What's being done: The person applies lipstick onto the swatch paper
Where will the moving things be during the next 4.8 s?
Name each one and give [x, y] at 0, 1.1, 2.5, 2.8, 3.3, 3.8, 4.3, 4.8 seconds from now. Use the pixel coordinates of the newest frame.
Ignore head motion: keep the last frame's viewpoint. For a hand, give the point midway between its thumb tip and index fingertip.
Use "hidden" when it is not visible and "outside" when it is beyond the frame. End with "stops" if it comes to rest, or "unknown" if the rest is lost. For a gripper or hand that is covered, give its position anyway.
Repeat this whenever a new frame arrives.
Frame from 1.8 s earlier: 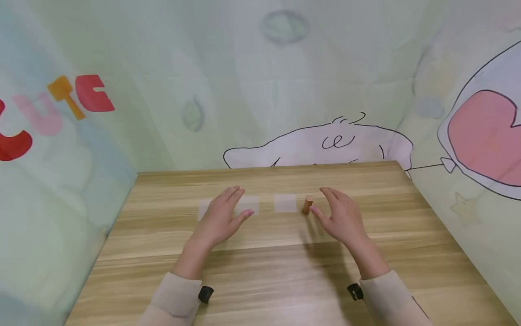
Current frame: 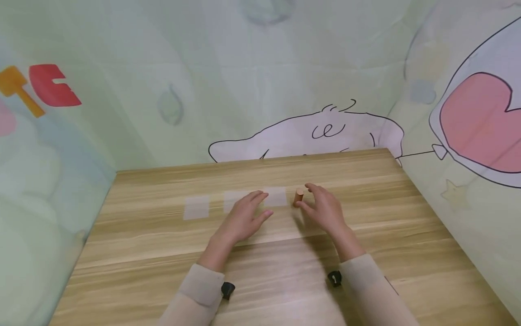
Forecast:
rose-gold lipstick tube: [297, 202] [297, 202] [294, 192] [289, 194] [275, 199] [264, 200] [255, 204] [247, 208]
rose-gold lipstick cap: [299, 195] [299, 195] [288, 188] [278, 186] [263, 195] [249, 200] [239, 204] [230, 208]
left hand: [260, 201] [264, 200] [250, 197] [243, 195] [235, 198] [226, 200] [218, 204] [214, 207]
right hand: [291, 193] [286, 201] [276, 190] [268, 190] [255, 200] [244, 203] [235, 207] [227, 212]

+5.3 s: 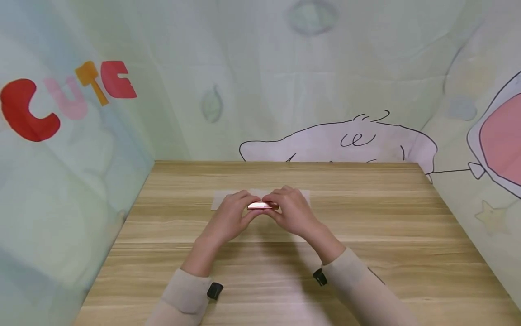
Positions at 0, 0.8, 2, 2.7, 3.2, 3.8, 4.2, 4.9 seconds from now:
rose-gold lipstick tube: [273, 206] [286, 195] [289, 194] [289, 195] [288, 195] [286, 196] [277, 206] [272, 204]
rose-gold lipstick cap: [257, 206] [238, 202] [189, 206] [171, 216] [165, 226] stops
left hand: [253, 207] [235, 201] [188, 206] [171, 215] [165, 225] [187, 206] [244, 212] [261, 204]
right hand: [252, 206] [273, 198] [275, 196] [274, 197] [274, 197] [271, 199] [263, 207] [259, 207]

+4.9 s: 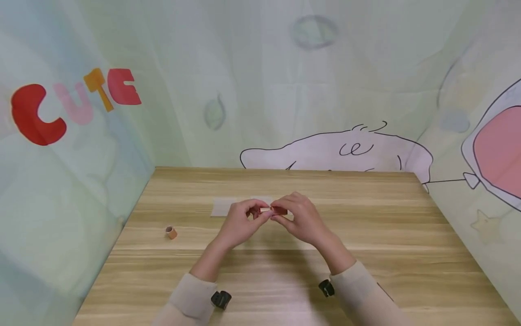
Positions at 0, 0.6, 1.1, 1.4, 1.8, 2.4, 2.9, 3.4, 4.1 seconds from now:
left hand: [262, 210] [258, 208] [258, 209] [258, 210] [259, 211] [259, 213] [258, 214] [257, 213] [238, 207]
right hand: [260, 213] [263, 209] [263, 211] [263, 210] [264, 210] [265, 211] [264, 211] [261, 209] [264, 202]

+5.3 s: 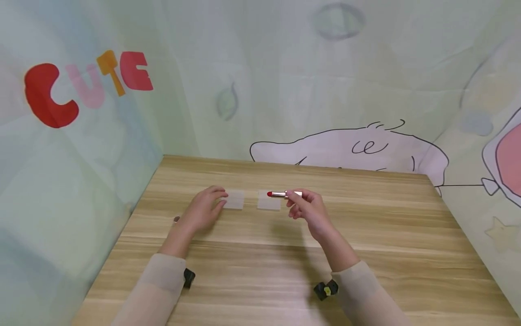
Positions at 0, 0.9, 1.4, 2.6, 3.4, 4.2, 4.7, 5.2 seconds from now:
rose-gold lipstick tube: [285, 194] [277, 197] [267, 197] [249, 191] [242, 192] [243, 197] [272, 182] [283, 183]
left hand: [219, 197] [217, 200] [218, 203] [216, 204] [216, 205] [217, 205] [219, 202] [242, 197]
right hand: [276, 194] [269, 196] [258, 196] [239, 192] [230, 192] [232, 198] [261, 183] [273, 184]

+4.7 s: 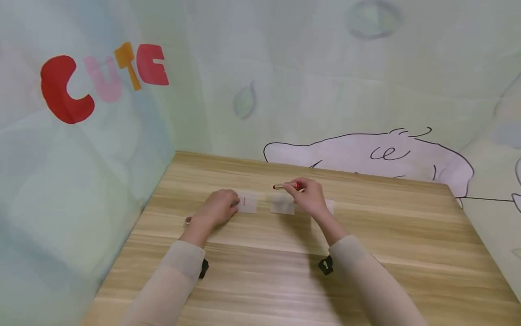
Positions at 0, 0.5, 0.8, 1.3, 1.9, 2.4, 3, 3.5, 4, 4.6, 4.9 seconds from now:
rose-gold lipstick tube: [287, 186] [299, 187] [303, 188] [302, 190] [295, 195] [293, 195] [292, 202] [305, 193] [325, 192] [334, 195] [336, 197]
left hand: [231, 203] [255, 199] [260, 201] [267, 203] [264, 208] [265, 208] [264, 208] [266, 207] [285, 203] [297, 206] [303, 206]
right hand: [276, 187] [288, 188] [292, 189] [291, 190] [283, 195] [282, 196] [280, 203] [293, 193] [314, 192] [323, 194] [325, 195]

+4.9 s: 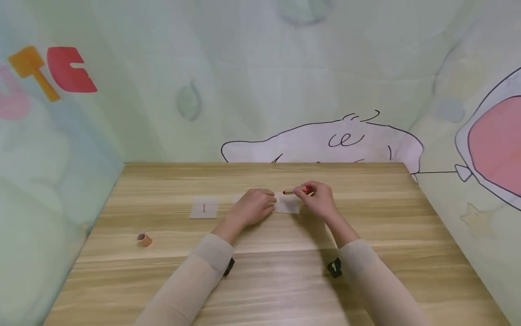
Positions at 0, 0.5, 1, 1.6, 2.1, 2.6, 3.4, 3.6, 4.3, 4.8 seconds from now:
rose-gold lipstick tube: [297, 191] [299, 192] [298, 194] [297, 194] [296, 197] [295, 200] [293, 193] [291, 189] [278, 187] [262, 189]
left hand: [266, 204] [271, 203] [267, 208] [267, 209] [267, 209] [267, 209] [261, 196] [256, 193] [249, 191] [244, 195]
right hand: [286, 190] [288, 192] [286, 193] [284, 194] [284, 198] [284, 201] [281, 193] [279, 189] [268, 187] [251, 191]

